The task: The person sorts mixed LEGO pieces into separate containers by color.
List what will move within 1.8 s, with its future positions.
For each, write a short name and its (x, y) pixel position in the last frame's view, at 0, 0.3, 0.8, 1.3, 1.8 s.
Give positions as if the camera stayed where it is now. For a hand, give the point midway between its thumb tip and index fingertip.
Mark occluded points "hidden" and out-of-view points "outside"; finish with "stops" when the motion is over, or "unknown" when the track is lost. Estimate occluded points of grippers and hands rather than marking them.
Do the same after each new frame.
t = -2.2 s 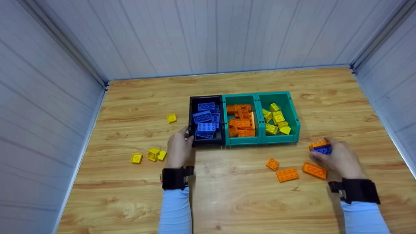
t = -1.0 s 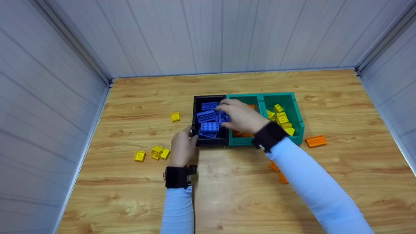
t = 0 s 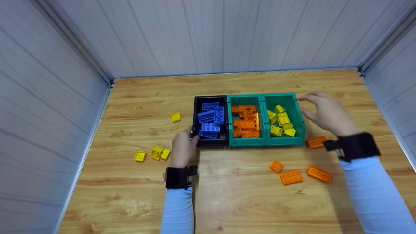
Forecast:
long orange LEGO brick: (317, 142) (317, 142) (320, 142) (308, 114) (242, 111)
right hand: (296, 105) (315, 129) (313, 141) (299, 113) (237, 111)

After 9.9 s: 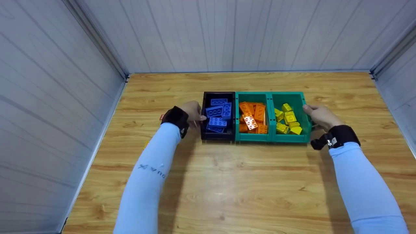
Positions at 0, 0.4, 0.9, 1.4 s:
chunky yellow LEGO piece: hidden (166, 144) (168, 140) (230, 119)
left hand: (201, 120) (178, 122) (170, 141) (232, 120)

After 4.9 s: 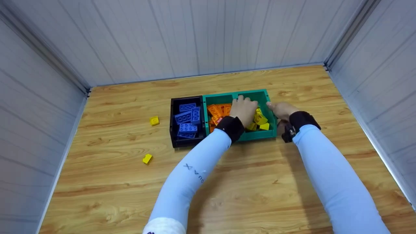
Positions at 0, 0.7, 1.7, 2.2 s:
narrow yellow LEGO brick: (148, 159) (148, 159) (148, 158) (158, 139)
left hand: (252, 107) (237, 115) (147, 157) (159, 138)

